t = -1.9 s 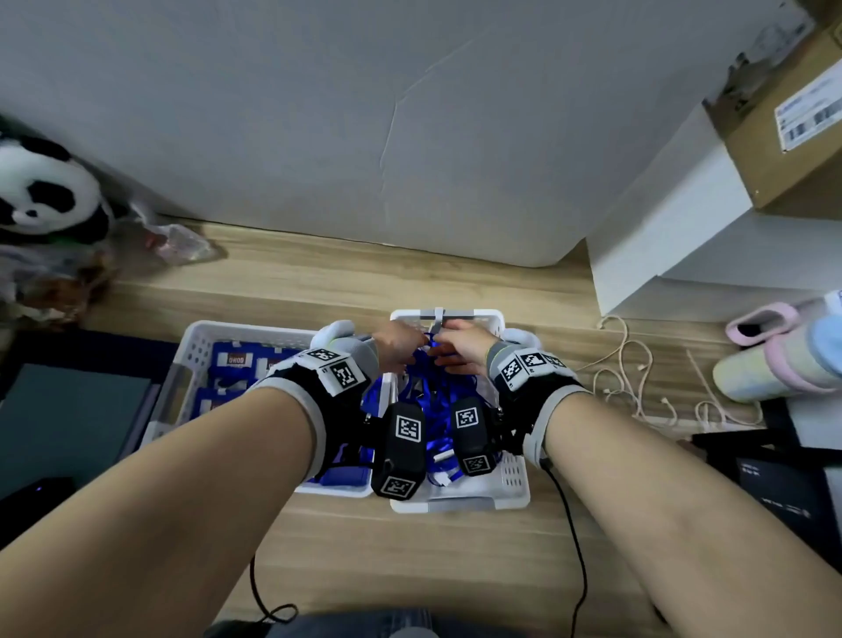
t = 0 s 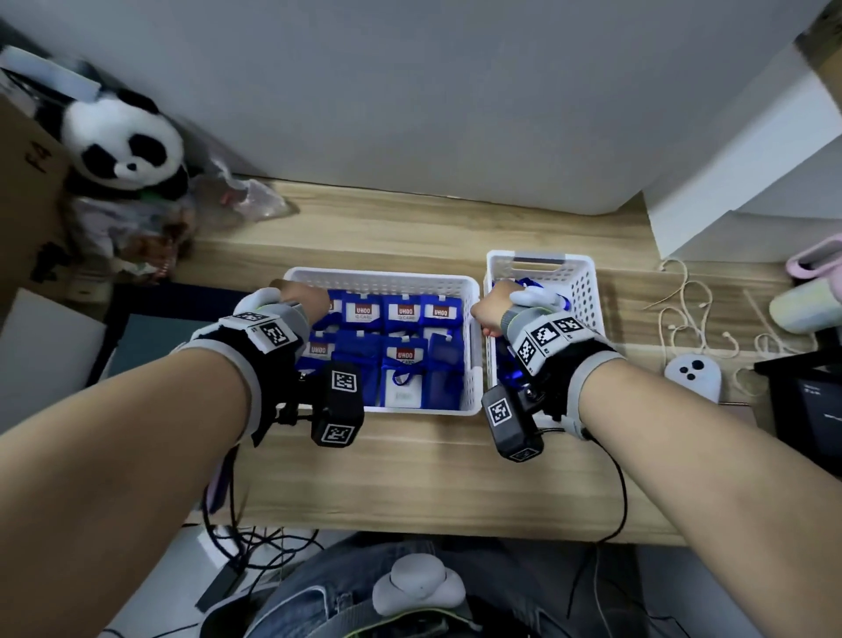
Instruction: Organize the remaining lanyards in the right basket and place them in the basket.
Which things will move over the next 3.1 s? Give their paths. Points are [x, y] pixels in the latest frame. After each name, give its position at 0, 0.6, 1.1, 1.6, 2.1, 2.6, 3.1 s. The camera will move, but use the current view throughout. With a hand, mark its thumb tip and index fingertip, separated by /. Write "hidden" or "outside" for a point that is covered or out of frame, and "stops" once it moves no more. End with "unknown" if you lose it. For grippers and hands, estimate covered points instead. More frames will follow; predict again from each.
wide white basket of blue badge holders: [382, 342] [366, 254] [366, 225] [355, 226] stops
narrow white lanyard basket: [546, 329] [546, 329] [546, 329] [546, 329] [548, 334] [525, 252] [513, 254]
bunch of blue lanyards: [516, 355] [516, 355] [516, 355] [516, 355] [559, 328] [539, 243] [525, 241]
right hand: [475, 310]/[478, 308] [432, 228]/[436, 237] [424, 212]/[437, 214] [520, 240]/[533, 237] [579, 308]/[579, 309] [548, 230]/[554, 243] [528, 230]/[533, 245]

